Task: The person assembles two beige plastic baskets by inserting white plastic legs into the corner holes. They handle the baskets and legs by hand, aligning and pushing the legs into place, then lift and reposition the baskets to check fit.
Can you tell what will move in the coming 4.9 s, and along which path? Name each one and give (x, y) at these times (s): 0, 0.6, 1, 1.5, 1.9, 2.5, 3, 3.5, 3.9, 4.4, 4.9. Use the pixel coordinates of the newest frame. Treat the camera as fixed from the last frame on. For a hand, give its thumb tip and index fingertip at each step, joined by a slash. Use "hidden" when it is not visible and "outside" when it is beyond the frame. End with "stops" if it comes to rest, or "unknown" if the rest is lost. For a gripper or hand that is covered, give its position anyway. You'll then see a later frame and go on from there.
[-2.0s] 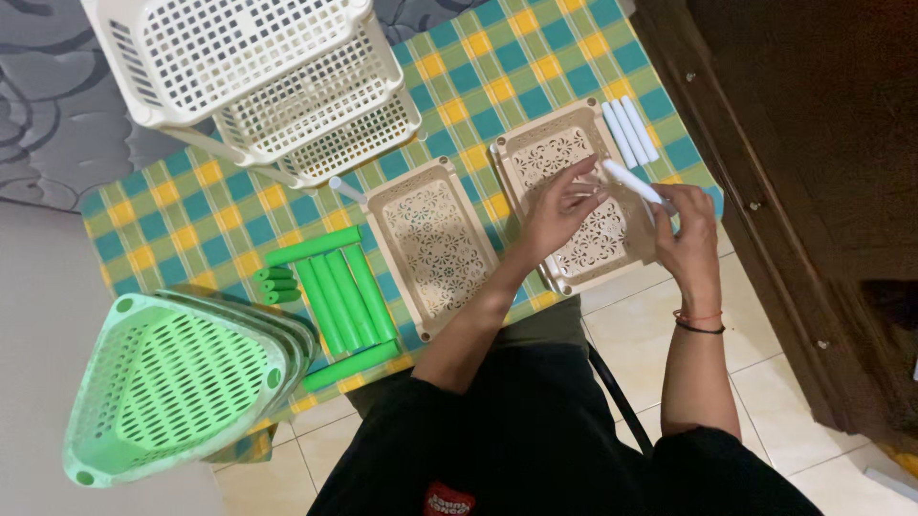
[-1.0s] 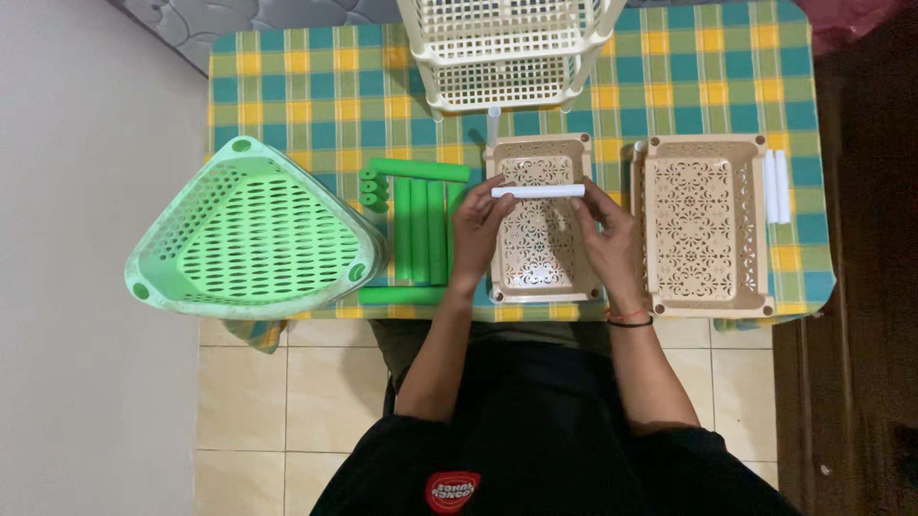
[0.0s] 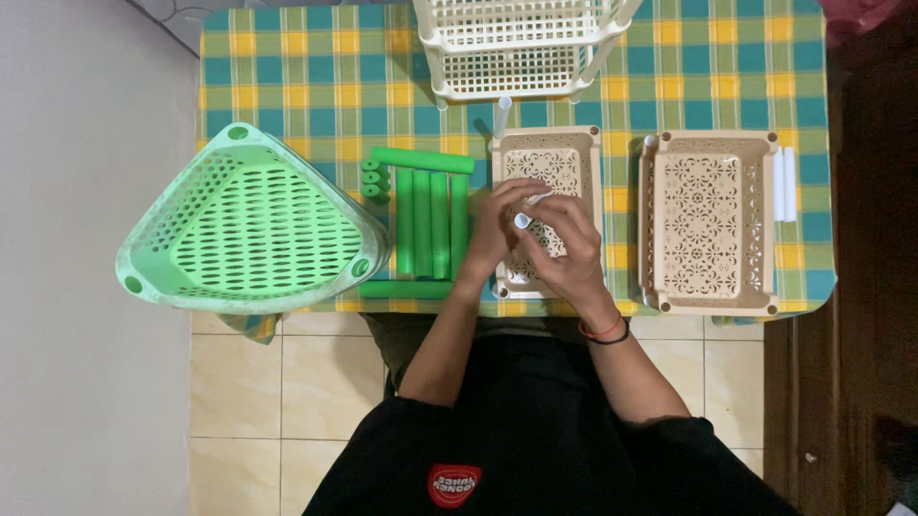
white plastic leg: (522, 221) (549, 195) (572, 203) (576, 198) (595, 165) (611, 98) (611, 102) stops
left hand: (536, 222)/(548, 189) (527, 215)/(522, 197) (575, 217)/(575, 190) (570, 211)/(559, 188) (579, 193)/(580, 168) (595, 125)/(595, 108) (599, 125)/(598, 110) (602, 131)/(601, 119) (600, 136)/(598, 104) (680, 182)/(682, 167) (796, 209)/(818, 177)
right hand: (522, 230)/(529, 208) (586, 197)/(589, 178) (569, 212)/(555, 197) (603, 200)/(588, 183) (598, 173)/(599, 159) (611, 108)/(613, 91) (610, 111)/(615, 96) (604, 122)/(612, 110) (607, 128)/(617, 102) (778, 165)/(780, 152) (785, 216)/(796, 210)

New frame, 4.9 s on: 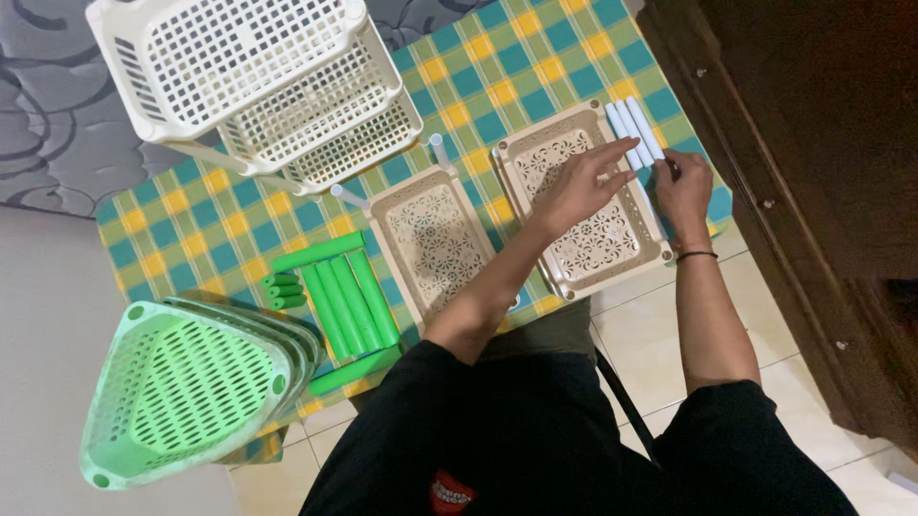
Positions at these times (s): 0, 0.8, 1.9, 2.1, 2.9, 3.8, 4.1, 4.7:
white plastic leg: (644, 130) (626, 147) (409, 249) (409, 259) (390, 274) (390, 305) (405, 326) (411, 359)
left hand: (634, 175)/(639, 138) (605, 169)/(592, 119) (384, 274)/(366, 256) (409, 281)/(381, 262) (366, 296)/(331, 275) (396, 313)/(383, 294) (411, 344)/(401, 327) (411, 364)/(402, 349)
right hand: (658, 164)/(666, 154) (658, 177)/(662, 167) (446, 243)/(443, 224) (430, 266)/(422, 250) (427, 270)/(424, 253) (382, 321)/(377, 294) (394, 347)/(383, 329) (408, 373)/(388, 361)

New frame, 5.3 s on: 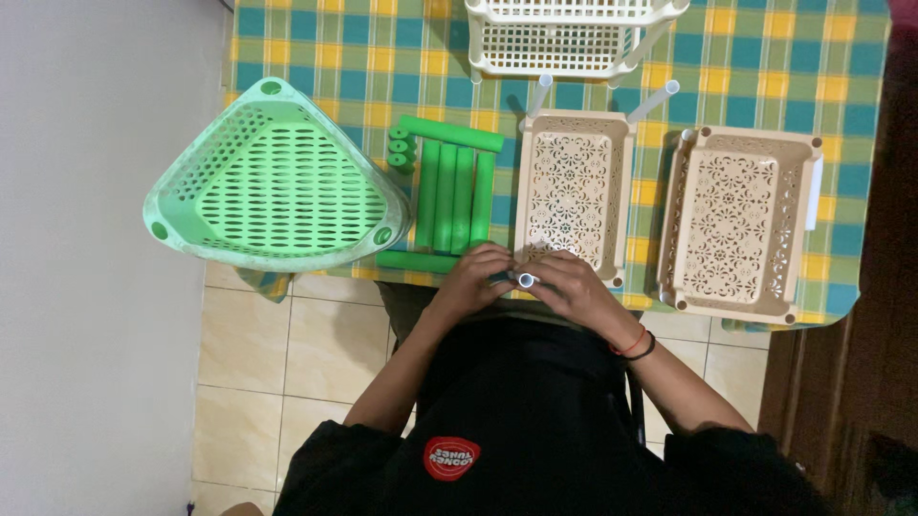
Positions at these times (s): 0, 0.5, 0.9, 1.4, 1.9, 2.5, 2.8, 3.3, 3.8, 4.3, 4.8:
white plastic leg: (813, 193) (813, 193) (813, 193) (813, 193) (813, 193) (813, 193) (816, 194) (839, 200) (865, 179) (703, 173) (647, 183)
left hand: (516, 288)/(514, 269) (515, 289)/(515, 272) (517, 288)/(518, 269) (518, 288)/(520, 268) (558, 229)/(572, 210) (756, 221)/(797, 182) (796, 219)/(839, 185) (803, 198)/(844, 153) (812, 156)/(850, 120) (643, 182)/(641, 165) (599, 239)/(608, 224)
right hand: (525, 288)/(518, 271) (526, 290)/(525, 277) (525, 288)/(525, 271) (524, 288)/(524, 268) (640, 259)/(656, 223) (845, 223)/(854, 213) (811, 226)/(824, 220) (831, 233)/(841, 228) (876, 225)/(902, 209) (749, 185)/(781, 163) (643, 197)/(655, 169)

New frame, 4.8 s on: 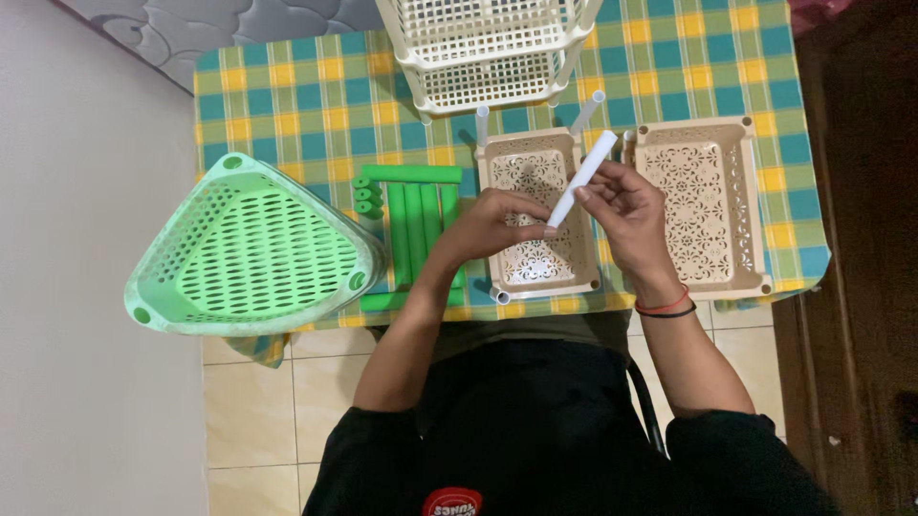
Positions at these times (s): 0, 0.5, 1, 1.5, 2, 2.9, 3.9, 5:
white plastic leg: (581, 179) (609, 209) (611, 257) (609, 260) (611, 271) (611, 291) stops
left hand: (551, 238)/(557, 223) (580, 239)/(592, 210) (590, 277)/(598, 263) (593, 286)/(595, 260) (595, 288)/(598, 269) (592, 297)/(597, 279) (552, 355)/(562, 312) (493, 236)/(489, 214)
right hand: (581, 192)/(586, 165) (606, 224)/(610, 195) (602, 268)/(615, 257) (599, 270)/(614, 268) (607, 281)/(615, 267) (610, 299)/(606, 280) (604, 313)/(622, 270) (744, 235)/(759, 212)

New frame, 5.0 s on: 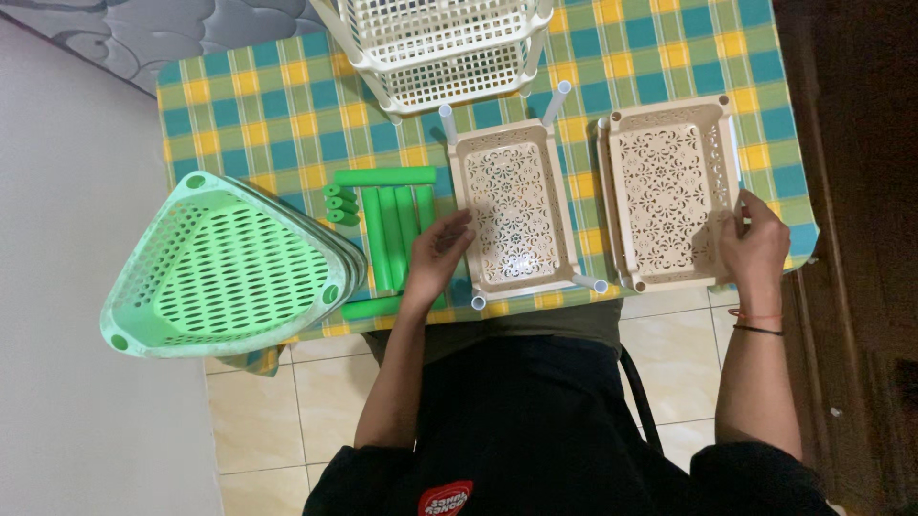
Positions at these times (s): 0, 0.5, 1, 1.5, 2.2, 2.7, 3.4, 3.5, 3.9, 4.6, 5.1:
beige perforated basket: (676, 192) (689, 184) (682, 168) (634, 169) (696, 166) (683, 186) stops
white plastic leg: (555, 103) (555, 103) (555, 103) (555, 103) (555, 103) (555, 103) (550, 70) (545, 60) (505, 64) (456, 95) (611, 113)
white plastic leg: (478, 300) (478, 300) (478, 300) (478, 300) (478, 300) (478, 300) (489, 303) (481, 304) (523, 304) (390, 176) (381, 204)
white plastic leg: (591, 282) (591, 282) (591, 282) (591, 282) (591, 282) (591, 282) (621, 264) (624, 263) (639, 229) (615, 274) (637, 203)
left hand: (471, 234)/(466, 212) (476, 229)/(473, 204) (526, 179)/(520, 128) (517, 175)/(523, 132) (489, 185)/(493, 153) (480, 226)/(465, 195) (480, 222)/(458, 190) (476, 222)/(454, 187) (473, 237)/(445, 205) (491, 254)/(466, 219) (508, 249)/(480, 222)
right hand: (729, 217)/(743, 193) (749, 207)/(759, 185) (763, 166)/(767, 135) (715, 140)/(710, 106) (781, 186)/(791, 172) (739, 208)/(753, 201) (674, 267)/(673, 220) (629, 289)/(642, 232) (614, 249)/(616, 220) (649, 206)/(639, 176) (593, 260)/(623, 201)

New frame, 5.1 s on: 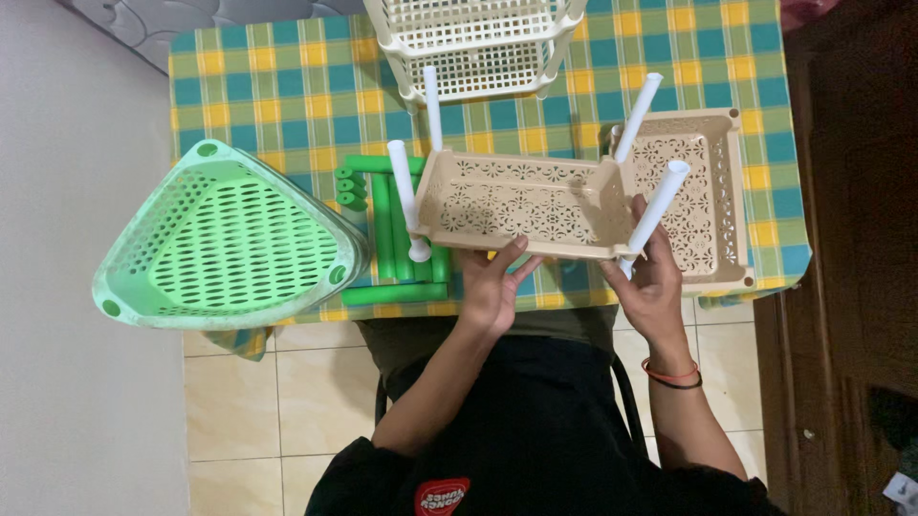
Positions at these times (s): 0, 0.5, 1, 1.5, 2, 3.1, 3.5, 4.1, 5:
beige perforated basket with white feet: (524, 205) (528, 208) (549, 226) (552, 218) (547, 220) (545, 198) (550, 200) (543, 230) (513, 204)
white plastic leg: (638, 118) (634, 114) (624, 104) (618, 105) (614, 108) (657, 122) (658, 102) (613, 104) (560, 96)
white plastic leg: (404, 185) (420, 209) (459, 265) (473, 247) (457, 248) (442, 152) (452, 158) (446, 242) (479, 290)
white plastic leg: (657, 206) (674, 209) (707, 191) (699, 180) (691, 178) (565, 209) (617, 207) (630, 257) (593, 274)
left hand: (520, 245)/(492, 217) (540, 257)/(515, 229) (430, 249)/(479, 233) (450, 230)/(433, 222) (457, 253)/(436, 209) (507, 261)/(458, 209) (435, 241)/(419, 204) (481, 242)/(474, 205) (480, 248)/(470, 208)
right hand: (603, 262)/(638, 207) (613, 244)/(631, 210) (653, 235)/(662, 208) (650, 225)/(658, 200) (647, 223)/(655, 195) (541, 261)/(545, 238) (582, 268)/(588, 237) (599, 316)/(602, 273) (573, 287)/(582, 251)

